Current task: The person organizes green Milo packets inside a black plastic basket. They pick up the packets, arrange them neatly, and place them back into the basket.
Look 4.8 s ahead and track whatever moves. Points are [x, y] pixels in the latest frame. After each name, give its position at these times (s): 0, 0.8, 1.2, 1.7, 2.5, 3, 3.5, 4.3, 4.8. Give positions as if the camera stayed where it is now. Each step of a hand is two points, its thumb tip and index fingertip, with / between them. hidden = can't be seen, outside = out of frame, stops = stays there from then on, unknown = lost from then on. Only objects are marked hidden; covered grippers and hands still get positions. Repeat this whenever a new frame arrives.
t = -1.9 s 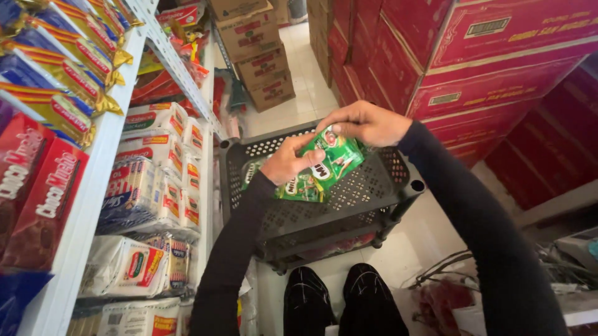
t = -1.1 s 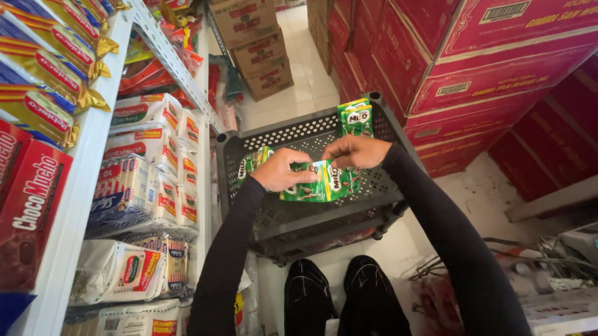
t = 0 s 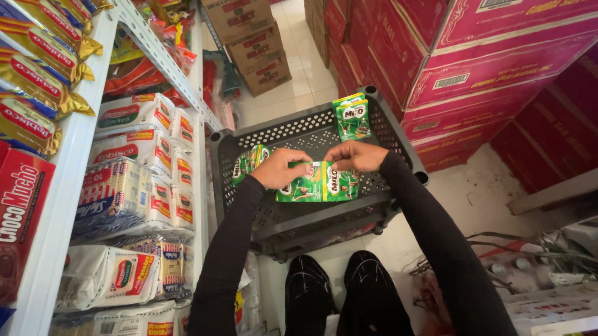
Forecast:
long strip of green Milo packets: [297, 185] [293, 178] [291, 177] [285, 178] [293, 170] stops
green Milo packet: [341, 182] [333, 176] [339, 180] [344, 169] [338, 123] [336, 129] [341, 138] [355, 116] [359, 115]
left hand: [311, 170]/[313, 167] [319, 153]/[317, 153] [324, 149]/[310, 161] [305, 142]/[293, 155] [340, 145]/[340, 137] [337, 144]/[338, 140] [343, 133]/[343, 134] [347, 129]/[344, 128] [349, 127]/[341, 127]
right hand: [333, 170]/[325, 172] [324, 158]/[323, 161] [326, 172]/[325, 172] [338, 159]/[338, 157] [350, 140]/[345, 136] [352, 137]/[347, 133] [356, 140]/[352, 136] [363, 126]/[371, 115] [362, 128]/[373, 117]

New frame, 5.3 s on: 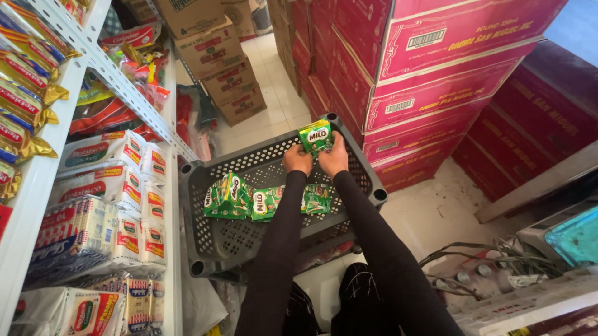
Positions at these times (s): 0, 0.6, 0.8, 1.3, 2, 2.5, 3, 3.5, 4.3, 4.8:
long strip of green Milo packets: [263, 202] [263, 202] [263, 202] [263, 202] [260, 206] [256, 218] [255, 221] [255, 224] [256, 219] [257, 229]
green Milo packet: [317, 139] [316, 141] [316, 141] [317, 141] [300, 158] stops
left hand: [308, 153]/[306, 148] [309, 156]/[304, 150] [303, 153]/[300, 151] [307, 154]/[304, 156] [272, 189]/[274, 186] [269, 204]/[272, 202] [266, 205]/[266, 206] [262, 206]/[266, 209] [258, 201]/[260, 201] [272, 227]/[272, 222]
right hand: [318, 149]/[336, 133] [322, 157]/[333, 138] [324, 155]/[334, 136] [326, 156]/[330, 143] [286, 203]/[286, 183] [284, 208]/[278, 201] [270, 210]/[272, 208] [273, 212]/[269, 211] [270, 208]/[264, 203] [278, 223]/[277, 220]

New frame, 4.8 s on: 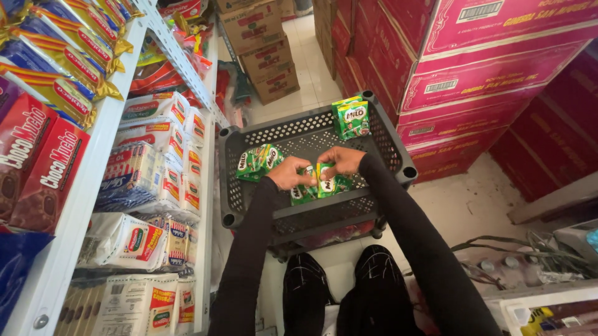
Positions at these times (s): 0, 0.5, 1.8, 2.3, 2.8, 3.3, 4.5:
long strip of green Milo packets: [297, 187] [298, 187] [299, 186] [301, 166] [307, 154] [294, 175] [286, 167]
left hand: [315, 182]/[315, 179] [315, 178]/[313, 179] [316, 175]/[313, 176] [299, 146]/[297, 141] [294, 147]/[289, 140] [301, 157]/[302, 155] [284, 135]/[282, 139]
right hand: [321, 180]/[320, 177] [321, 178]/[320, 177] [318, 177]/[316, 176] [313, 145]/[317, 150] [321, 132]/[316, 132] [314, 169]/[310, 165] [312, 144]/[316, 149]

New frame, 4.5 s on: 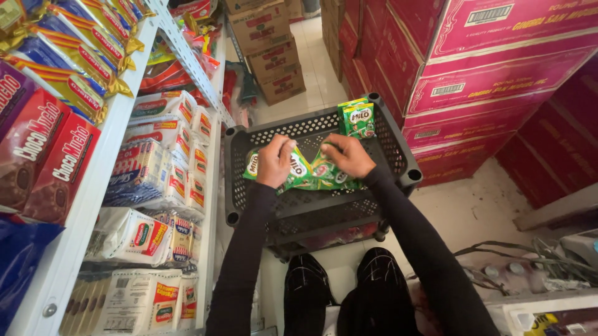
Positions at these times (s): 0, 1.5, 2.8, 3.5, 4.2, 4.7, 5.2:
green Milo packet: [330, 174] [366, 122] [380, 109] [380, 112] [385, 117] [381, 116] [379, 123]
left hand: [293, 139]/[291, 143] [351, 136]/[349, 133] [357, 129]/[349, 126] [352, 128]/[349, 126] [357, 131]/[356, 130] [355, 131]/[354, 131] [339, 132]/[337, 127]
right hand: [321, 149]/[324, 154] [368, 119]/[361, 119] [367, 135]/[369, 130] [372, 135]/[377, 130] [372, 136]/[378, 129] [369, 138]/[381, 129] [365, 146]/[373, 137]

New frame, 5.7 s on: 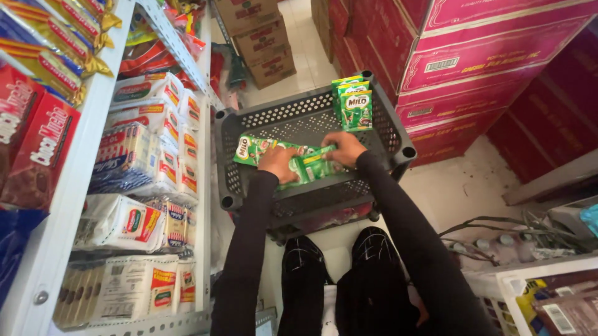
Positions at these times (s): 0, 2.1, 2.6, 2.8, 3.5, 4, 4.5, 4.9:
long strip of green Milo packets: [295, 162] [369, 87] [367, 81] [378, 82] [325, 122] [318, 139] [300, 163] [305, 164]
left hand: [297, 178]/[295, 155] [291, 153]/[294, 148] [278, 138]/[274, 135] [272, 140]/[269, 139] [267, 122]/[261, 118] [306, 118]/[311, 116] [311, 139]/[311, 140] [312, 142]/[313, 142]

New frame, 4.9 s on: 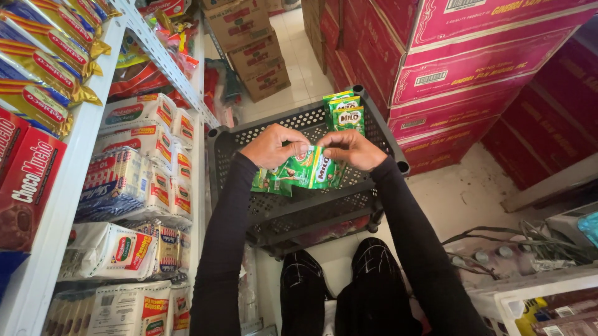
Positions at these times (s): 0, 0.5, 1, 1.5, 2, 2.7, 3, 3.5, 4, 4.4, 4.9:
long strip of green Milo packets: [301, 171] [301, 170] [307, 164] [306, 168] [304, 174] [303, 178] [302, 177] [302, 170] [304, 151] [313, 143] [312, 130]
left hand: [306, 148]/[307, 148] [307, 148]/[307, 149] [312, 144]/[310, 144] [314, 149]/[313, 149] [313, 152]/[313, 153] [315, 156]/[314, 158] [314, 153]/[313, 157] [306, 136]/[303, 148] [292, 112]/[293, 126] [303, 117]/[300, 104] [302, 101]/[304, 100]
right hand: [324, 154]/[317, 152] [325, 154]/[316, 150] [330, 145]/[320, 140] [328, 152]/[320, 147] [325, 159]/[319, 154] [322, 162]/[319, 159] [319, 160]/[318, 157] [327, 153]/[321, 151] [313, 158]/[322, 134] [331, 125]/[326, 120] [335, 112]/[331, 113]

